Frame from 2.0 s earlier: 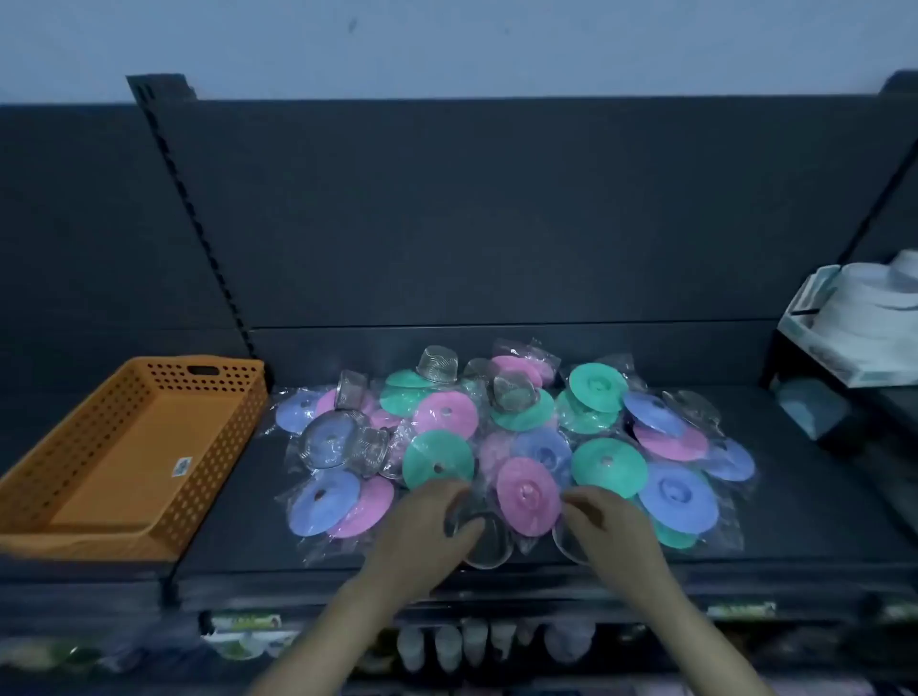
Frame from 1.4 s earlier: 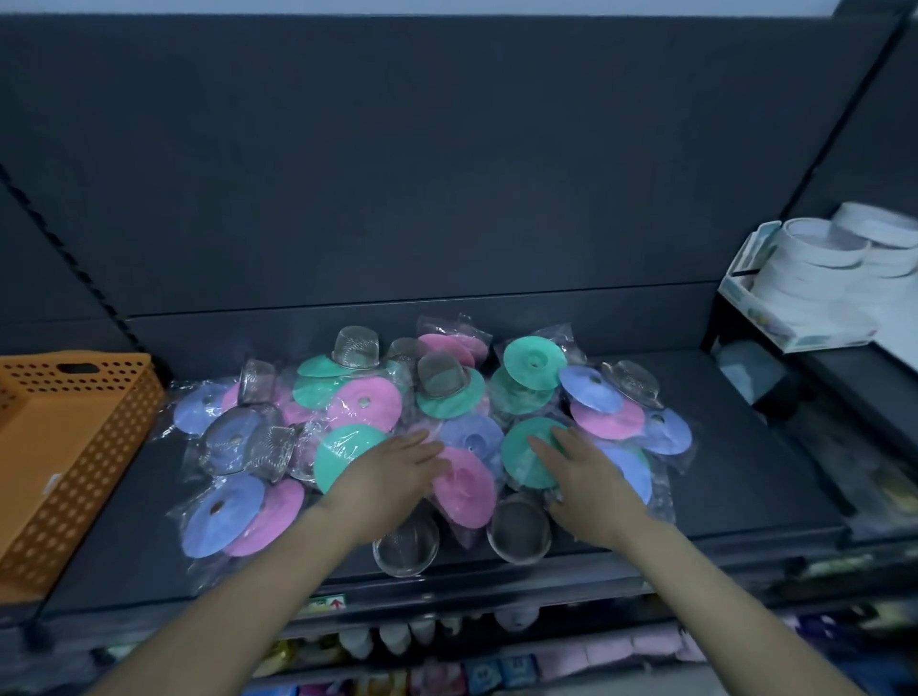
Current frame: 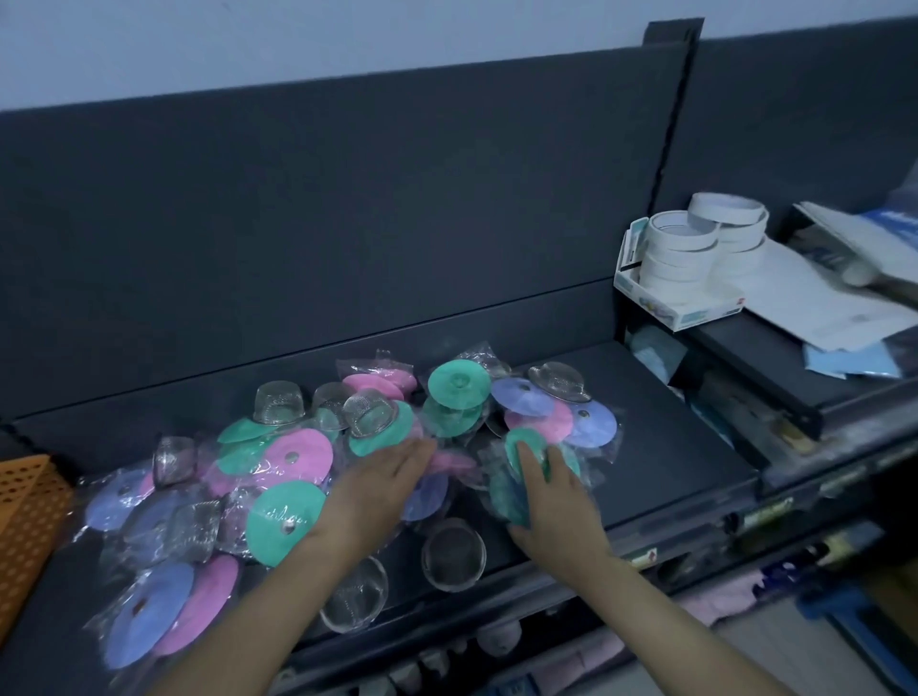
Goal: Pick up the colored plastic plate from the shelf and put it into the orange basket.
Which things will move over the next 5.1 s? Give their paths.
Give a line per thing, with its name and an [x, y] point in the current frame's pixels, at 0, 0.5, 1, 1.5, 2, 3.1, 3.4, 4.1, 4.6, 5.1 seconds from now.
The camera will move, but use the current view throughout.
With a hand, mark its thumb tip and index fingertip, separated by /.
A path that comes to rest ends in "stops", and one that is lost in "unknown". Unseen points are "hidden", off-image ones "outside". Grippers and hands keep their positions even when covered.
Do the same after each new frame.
bunch of wrapped pink, blue and green plates: [435, 475] [441, 477] [439, 436] [417, 433] [379, 453] [328, 474] [318, 476] [305, 469] [68, 471] outside
bunch of wrapped green and blue plates: [524, 471] [510, 474] [516, 452] [508, 437] [468, 460] [440, 476] [431, 477] [446, 403] [190, 420] outside
left hand: [373, 537]/[413, 465] [405, 530]/[441, 466] [377, 503]/[418, 440] [386, 434]/[394, 416] [355, 473]/[355, 493] [321, 475]/[299, 491] [311, 478]/[294, 477] [299, 472]/[283, 473] [57, 480]/[25, 463] outside
right hand: [509, 522]/[520, 439] [502, 525]/[517, 438] [525, 492]/[521, 419] [530, 451]/[521, 390] [455, 471]/[473, 427] [422, 519]/[453, 437] [399, 537]/[452, 431] [453, 420]/[457, 380] [206, 424]/[218, 398] outside

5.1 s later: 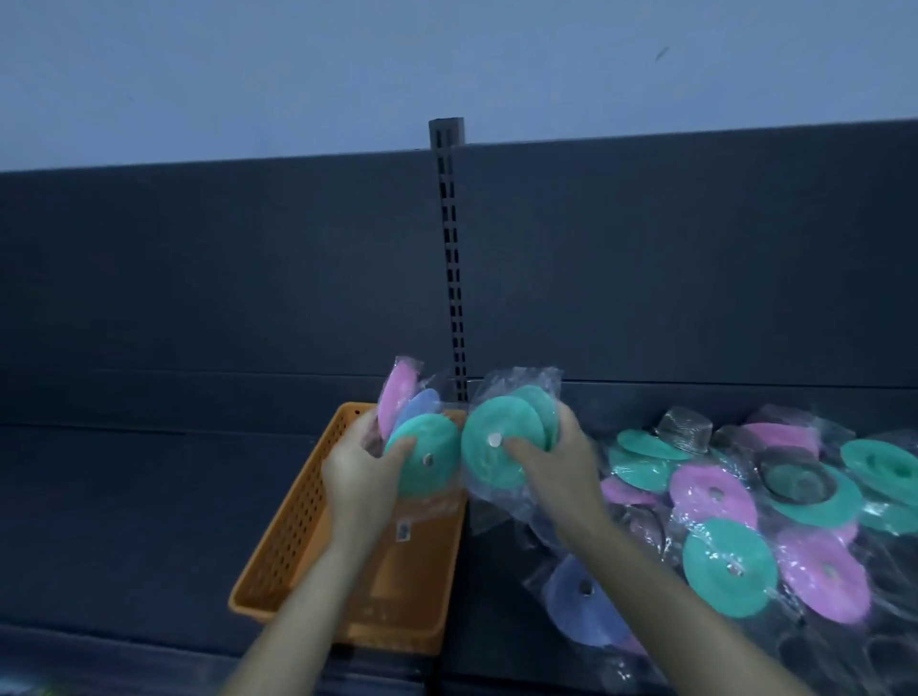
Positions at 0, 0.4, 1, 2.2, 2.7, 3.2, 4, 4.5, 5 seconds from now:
bunch of wrapped pink, blue and green plates: [416, 438] [386, 460] [421, 445] [416, 463] stops
bunch of wrapped green and blue plates: [508, 436] [448, 448] [451, 455] [447, 464] stops
wrapped blue and pink plates: [591, 606] [591, 606] [591, 606] [631, 605] [625, 599] [626, 605] [624, 589] [621, 553] [583, 452]
wrapped green and pink plates: [721, 535] [721, 535] [721, 535] [715, 535] [715, 521] [719, 506] [704, 497] [745, 473] [722, 432]
left hand: [413, 439]/[411, 415] [385, 454]/[381, 428] [438, 483]/[425, 447] [663, 688]/[595, 531] [610, 592]/[598, 569] [652, 668]/[625, 558] [634, 612]/[606, 546] [605, 563]/[611, 508] [567, 451]/[565, 437]
right hand: [504, 440]/[525, 409] [448, 440]/[470, 420] [442, 457]/[465, 428] [699, 587]/[712, 524] [707, 586]/[710, 519] [711, 524]/[734, 517] [715, 532]/[709, 492] [767, 493]/[749, 460] [754, 427]/[747, 416]

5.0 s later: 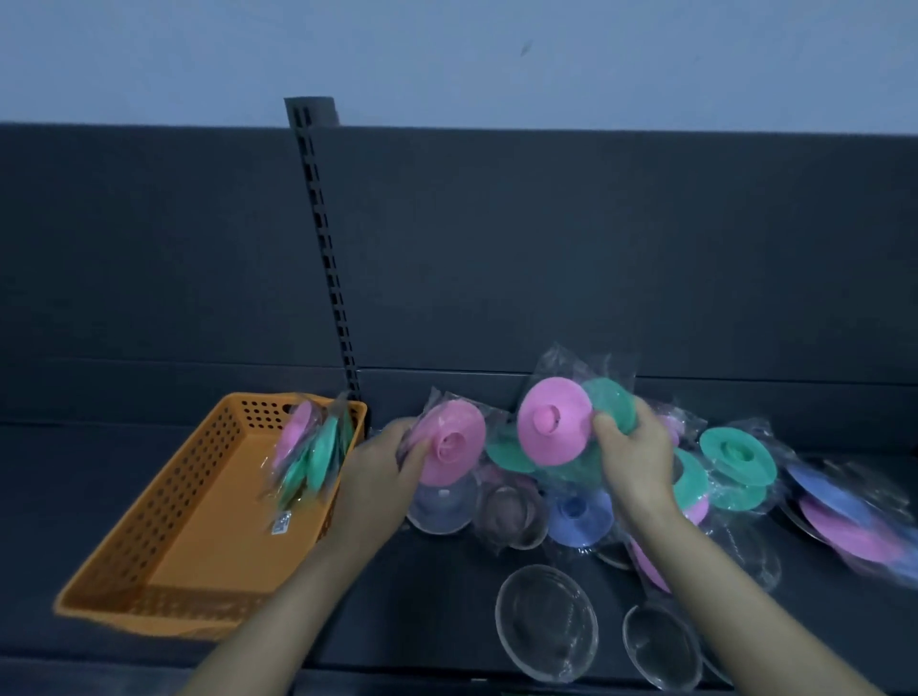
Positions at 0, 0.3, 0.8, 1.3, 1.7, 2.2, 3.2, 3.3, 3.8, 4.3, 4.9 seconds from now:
wrapped blue and pink plates: [446, 441] [384, 405] [226, 369] [239, 431] [262, 440] [235, 453] stops
wrapped green and pink plates: [574, 420] [478, 410] [290, 372] [266, 427] [287, 441] [278, 444] stops
wrapped green plates: [508, 448] [508, 448] [508, 448] [508, 448] [508, 448] [508, 448] [541, 450] [542, 452] [535, 435] [525, 425] [461, 385]
wrapped pink plates: [670, 426] [670, 426] [670, 426] [670, 426] [670, 426] [670, 426] [670, 426] [670, 426] [640, 425] [640, 414] [579, 363]
left hand: [425, 440]/[426, 426] [357, 409]/[356, 398] [217, 372]/[209, 358] [240, 434]/[223, 405] [269, 461]/[252, 408] [332, 447]/[325, 403] [546, 484]/[524, 406] [547, 483]/[523, 414] [505, 437]/[525, 407] [493, 423]/[513, 397] [437, 381]/[440, 400]
right hand: [598, 416]/[593, 405] [495, 402]/[492, 391] [306, 363]/[313, 360] [284, 400]/[290, 396] [287, 430]/[313, 398] [372, 434]/[379, 405] [649, 472]/[658, 422] [657, 456]/[666, 407] [653, 432]/[661, 411] [665, 410]/[673, 414] [605, 363]/[612, 372]

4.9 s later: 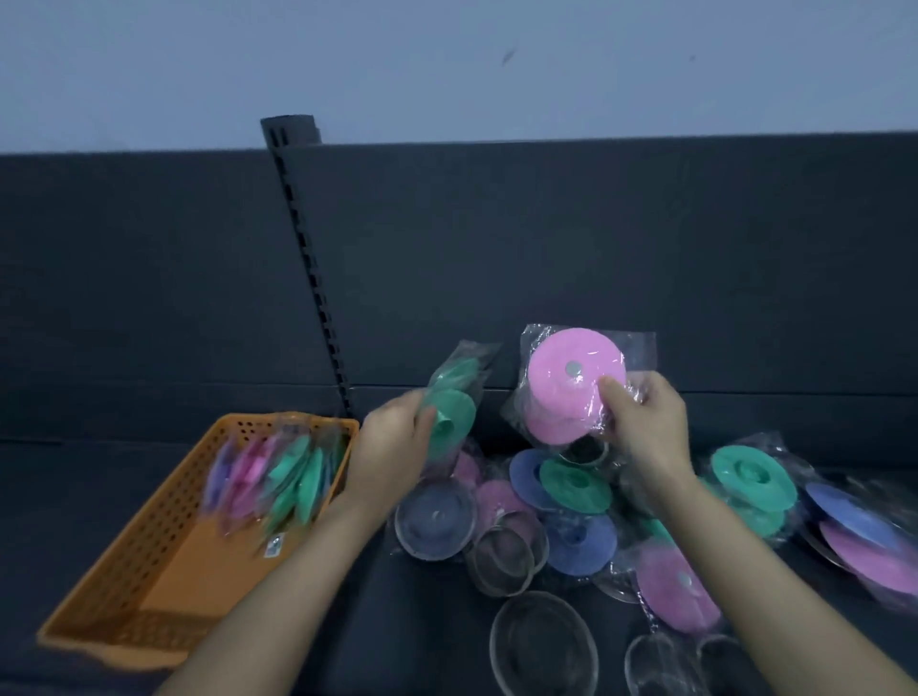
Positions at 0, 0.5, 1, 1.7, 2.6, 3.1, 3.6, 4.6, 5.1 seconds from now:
wrapped green plates: [450, 406] [285, 458] [240, 547] [259, 558] [248, 562] stops
wrapped pink plates: [574, 382] [359, 431] [289, 524] [286, 553] [283, 545] stops
wrapped blue and green plates: [574, 509] [574, 509] [574, 509] [574, 509] [574, 509] [574, 500] [567, 492] [530, 427] [544, 453]
wrapped pink and green plates: [674, 571] [674, 571] [674, 571] [674, 571] [674, 571] [674, 571] [680, 555] [679, 536] [685, 545]
left hand: [424, 403]/[426, 425] [249, 447]/[266, 446] [230, 529]/[234, 512] [275, 570]/[269, 508] [491, 554]/[492, 501] [599, 580]/[595, 489] [580, 540]/[585, 471] [531, 434]/[531, 414] [535, 462]/[544, 445]
right hand: [600, 383]/[608, 392] [393, 428]/[391, 420] [306, 515]/[314, 484] [288, 544]/[304, 486] [560, 538]/[549, 523] [668, 577]/[657, 533] [692, 529]/[736, 491] [716, 491]/[714, 471] [739, 524]/[754, 473]

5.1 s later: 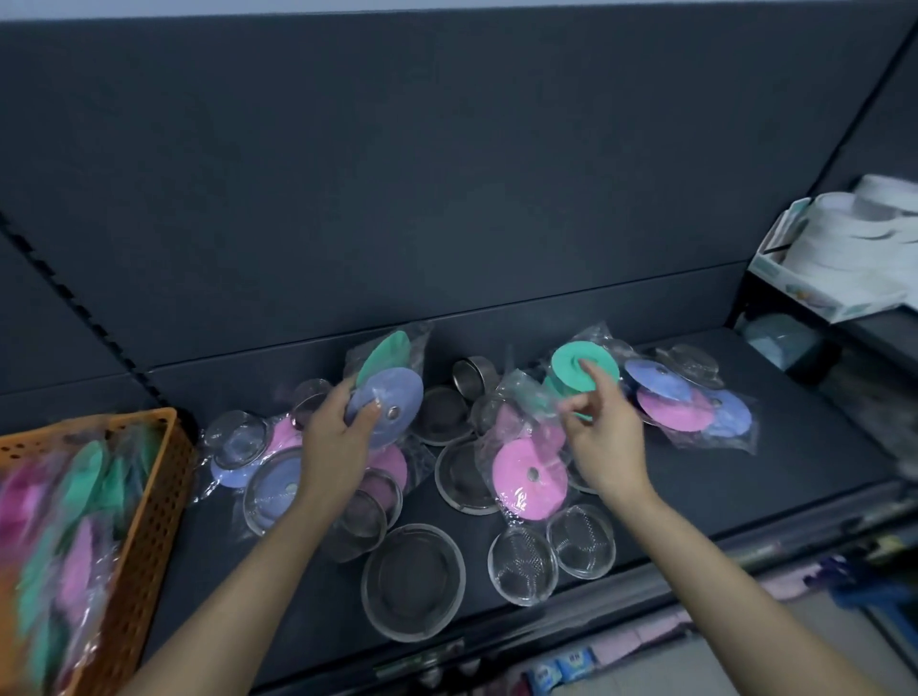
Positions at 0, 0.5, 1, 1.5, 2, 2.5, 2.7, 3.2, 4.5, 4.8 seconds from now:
wrapped blue and green plates: [386, 392] [391, 397] [359, 380] [280, 360] [30, 391] outside outside outside outside outside
wrapped pink and green plates: [531, 442] [520, 440] [548, 387] [443, 370] [239, 389] [79, 440] [69, 445] [75, 431] [8, 551] [45, 542]
left hand: [375, 403]/[379, 384] [382, 411]/[383, 382] [348, 396]/[344, 372] [264, 369]/[262, 352] outside outside outside outside outside outside
right hand: [566, 412]/[574, 364] [491, 504]/[526, 414] [562, 411]/[552, 390] [452, 377]/[444, 376] [248, 394]/[238, 386] [82, 445]/[87, 432] [87, 449]/[75, 448] [88, 432]/[93, 429] outside outside

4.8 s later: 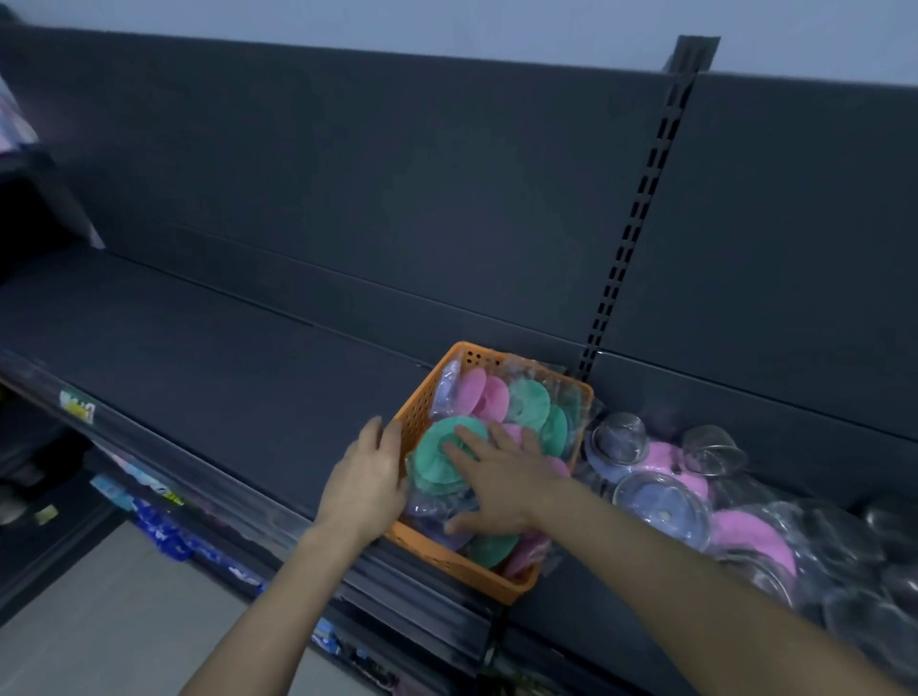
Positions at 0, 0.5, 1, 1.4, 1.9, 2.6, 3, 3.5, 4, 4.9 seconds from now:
round metal mesh strainer: [661, 514] [661, 514] [679, 523] [672, 527] [656, 600] [665, 625] stops
bunch of wrapped blue and pink plates: [634, 459] [634, 459] [634, 459] [634, 459] [634, 459] [653, 499] [672, 518] [678, 506] [663, 474] [696, 455]
wrapped pink plate: [750, 542] [750, 542] [750, 542] [750, 542] [750, 542] [739, 544] [738, 540] [747, 543] [734, 539] [780, 473]
left hand: [406, 466]/[395, 417] [525, 462]/[529, 434] [699, 537]/[706, 489] [684, 548]/[691, 492] [667, 631]/[692, 572] [627, 471]/[598, 460] [653, 490]/[652, 485] [678, 480]/[661, 455] [660, 446]/[668, 436] [668, 430]/[682, 435]
right hand: [447, 522]/[443, 438] [627, 490]/[627, 466] [753, 588]/[748, 560] [824, 623]/[808, 567] [845, 620]/[817, 566] [766, 553]/[734, 511] [764, 558]/[739, 521] [790, 562]/[761, 528] [775, 592]/[730, 509] [828, 486]/[799, 472]

